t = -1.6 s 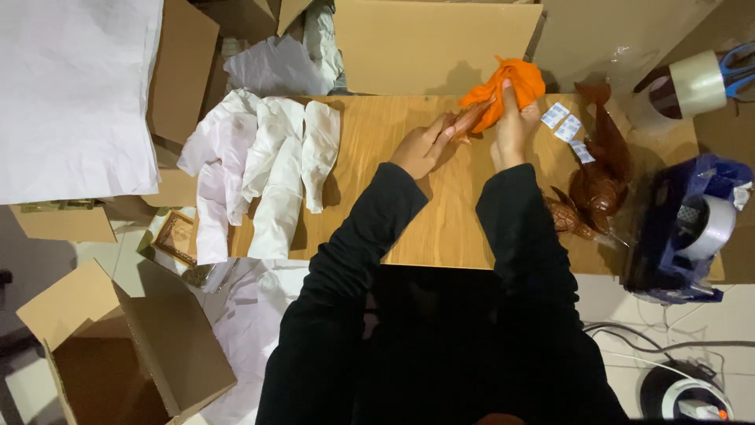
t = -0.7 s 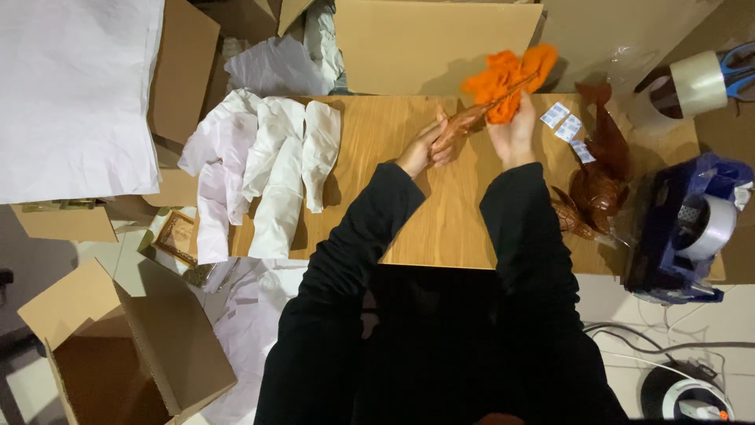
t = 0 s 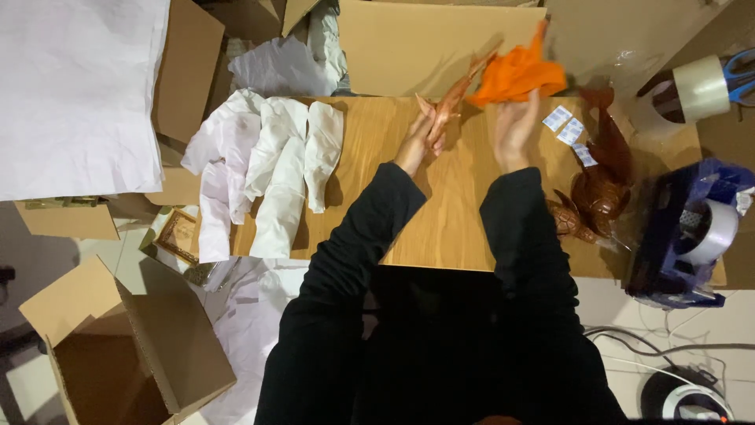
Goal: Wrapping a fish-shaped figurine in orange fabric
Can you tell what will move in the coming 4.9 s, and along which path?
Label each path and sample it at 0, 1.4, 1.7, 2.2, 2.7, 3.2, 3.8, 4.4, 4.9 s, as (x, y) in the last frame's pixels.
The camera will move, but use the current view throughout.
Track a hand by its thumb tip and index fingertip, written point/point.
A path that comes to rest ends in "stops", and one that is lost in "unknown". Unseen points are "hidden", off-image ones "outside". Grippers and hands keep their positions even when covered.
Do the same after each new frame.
carved wooden hammerhead shark figurine: (452, 102) (441, 89) (440, 90) (451, 92) (460, 90) (486, 98) (480, 102) (472, 104) (466, 110)
orange cloth: (519, 77) (461, 114) (462, 114) (483, 112) (467, 108) (494, 95) (496, 96) (483, 102) (481, 104)
left hand: (434, 108)/(442, 114) (442, 128)/(434, 103) (437, 131)/(429, 99) (442, 125)/(433, 101) (443, 122)/(441, 108) (457, 102)/(455, 81) (430, 274)/(442, 267) (394, 271)/(396, 256) (400, 260)/(384, 248)
right hand: (536, 84)/(528, 66) (454, 121)/(459, 112) (455, 116)/(459, 108) (493, 102)/(486, 95) (454, 115)/(463, 98) (494, 87)/(501, 89) (496, 87)/(507, 84) (487, 94)/(496, 93) (485, 97)/(492, 100)

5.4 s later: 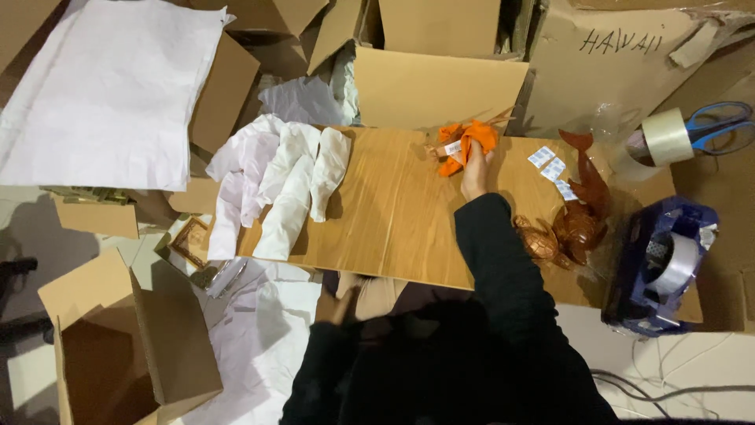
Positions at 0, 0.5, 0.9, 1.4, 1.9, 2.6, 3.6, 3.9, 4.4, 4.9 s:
carved wooden hammerhead shark figurine: (458, 146) (462, 153) (461, 151) (458, 148) (454, 148) (440, 155) (429, 136) (426, 132) (427, 124) (423, 139)
orange cloth: (470, 143) (472, 149) (469, 149) (466, 147) (462, 146) (456, 154) (444, 151) (446, 156) (455, 142) (446, 153)
left hand: (351, 286)/(328, 280) (327, 301)/(320, 285) (338, 300)/(322, 281) (332, 289)/(319, 277) (346, 309)/(338, 299) (431, 156)/(421, 124) (412, 149)/(410, 135) (418, 155)/(409, 133) (410, 147)/(408, 134) (410, 152)/(411, 136)
right hand: (469, 135)/(478, 139) (474, 146)/(473, 143) (476, 144)/(476, 145) (472, 144)/(471, 151) (470, 144)/(470, 147) (453, 150)/(462, 150) (433, 161)/(439, 148) (442, 166)/(442, 149) (439, 148)/(461, 126) (444, 158)/(443, 148)

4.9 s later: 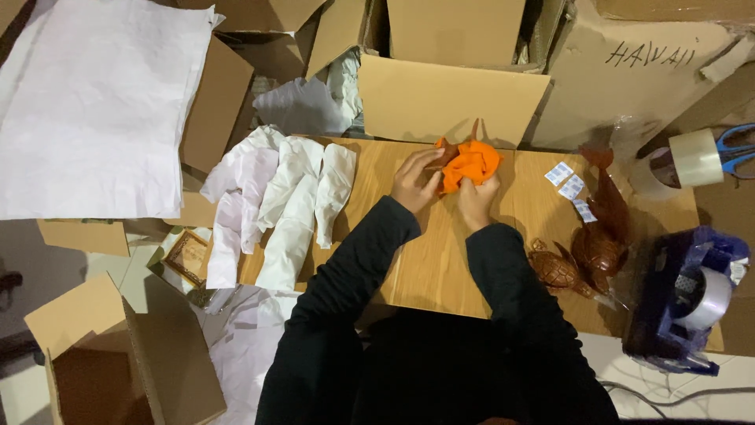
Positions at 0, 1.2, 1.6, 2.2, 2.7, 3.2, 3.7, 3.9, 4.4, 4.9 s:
carved wooden hammerhead shark figurine: (449, 152) (387, 138) (437, 167) (440, 159) (428, 165) (432, 183) (436, 193) (435, 195) (438, 189) (436, 173)
orange cloth: (471, 164) (479, 159) (455, 167) (469, 165) (453, 171) (478, 154) (470, 160) (467, 161) (482, 166) (463, 170)
left hand: (440, 169)/(443, 154) (370, 133)/(378, 140) (428, 157)/(433, 165) (448, 174)/(443, 139) (431, 176)/(427, 145) (440, 168)/(446, 165) (450, 178)/(452, 166) (449, 175)/(449, 162) (435, 164)/(445, 160) (429, 162)/(443, 145)
right hand: (468, 169)/(468, 158) (487, 166)/(491, 156) (452, 169)/(447, 168) (464, 173)/(465, 162) (452, 175)/(450, 168) (465, 159)/(468, 141) (459, 166)/(463, 155) (453, 170)/(465, 151) (486, 162)/(494, 148) (448, 172)/(453, 158)

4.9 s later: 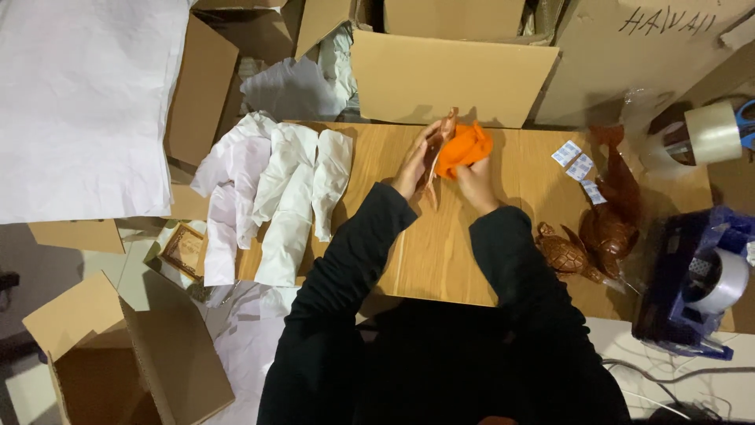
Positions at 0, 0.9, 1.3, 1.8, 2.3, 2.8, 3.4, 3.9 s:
carved wooden hammerhead shark figurine: (435, 153) (451, 166) (452, 168) (452, 159) (449, 143) (466, 130) (449, 137) (446, 148)
orange cloth: (464, 149) (481, 146) (482, 145) (484, 146) (471, 154) (477, 151) stops
left hand: (428, 142)/(443, 123) (472, 194)/(469, 133) (477, 195)/(472, 131) (460, 168)/(462, 130) (452, 159)/(451, 129) (453, 159)/(477, 141) (442, 145)/(433, 121) (456, 164)/(451, 134)
right hand: (449, 152)/(454, 136) (468, 140)/(475, 132) (468, 144)/(477, 137) (474, 138)/(480, 129) (458, 153)/(462, 138) (462, 145)/(467, 134) (467, 140)/(472, 131) (461, 143)/(470, 133)

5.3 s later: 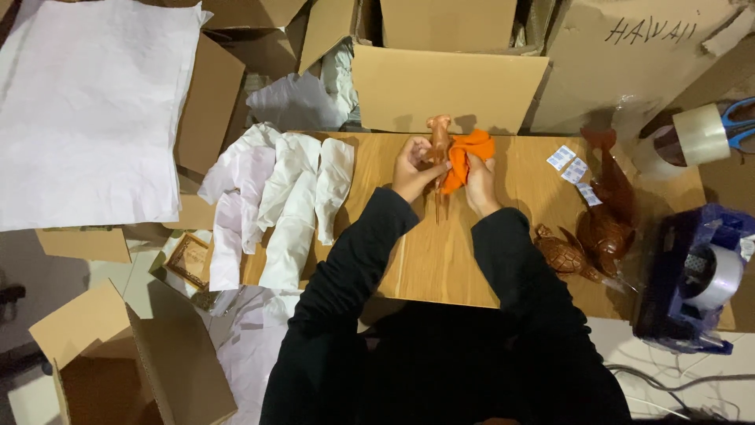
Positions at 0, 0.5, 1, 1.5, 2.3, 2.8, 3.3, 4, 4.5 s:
carved wooden hammerhead shark figurine: (439, 151) (439, 154) (441, 158) (447, 158) (443, 171) (447, 172) (440, 163) (453, 155) (461, 170)
orange cloth: (468, 155) (461, 157) (472, 154) (496, 146) (475, 147) (480, 150) (480, 148) (502, 149) (495, 148)
left hand: (447, 164)/(427, 147) (450, 167)/(437, 149) (454, 168)/(442, 134) (448, 163)/(437, 136) (454, 173)/(451, 136) (461, 179)/(461, 151) (458, 168)/(452, 146) (447, 159)/(449, 163) (464, 163)/(466, 172)
right hand: (469, 151)/(475, 154) (454, 159)/(459, 146) (464, 149)/(474, 138) (498, 142)/(509, 129) (470, 152)/(478, 135) (474, 144)/(471, 149) (481, 158)/(471, 151) (505, 145)/(497, 141) (494, 145)/(489, 140)

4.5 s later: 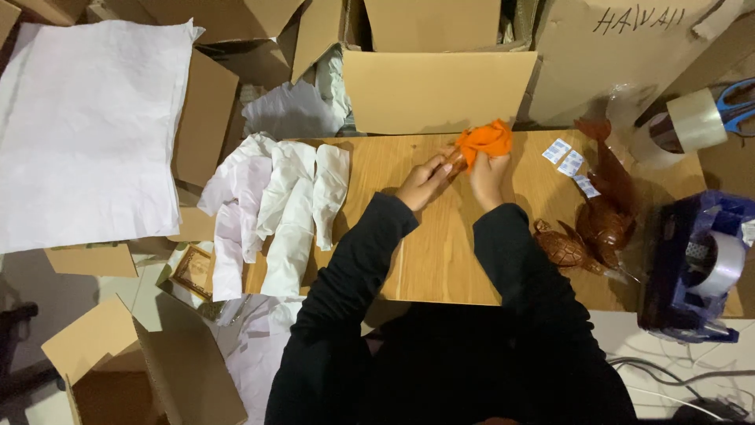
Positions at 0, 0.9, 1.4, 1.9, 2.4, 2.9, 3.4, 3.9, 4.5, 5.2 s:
carved wooden hammerhead shark figurine: (452, 164) (457, 161) (456, 157) (439, 145) (437, 144) (437, 145) (436, 144) (435, 144) (437, 143) (428, 142)
orange cloth: (485, 141) (487, 142) (487, 143) (468, 151) (464, 152) (463, 153) (462, 152) (463, 152) (467, 150) (474, 145)
left hand: (453, 157)/(456, 165) (457, 169)/(452, 171) (452, 164)/(453, 169) (436, 151)/(441, 159) (432, 149)/(437, 158) (433, 149)/(436, 159) (432, 148)/(436, 158) (435, 155)/(433, 159) (445, 156)/(441, 157) (426, 146)/(442, 156)
right hand: (484, 138)/(479, 133) (486, 133)/(486, 128) (483, 136)/(482, 130) (459, 145)/(461, 137) (450, 148)/(453, 139) (448, 148)/(452, 140) (450, 149)/(451, 140) (455, 145)/(457, 136) (463, 143)/(464, 134) (475, 140)/(472, 130)

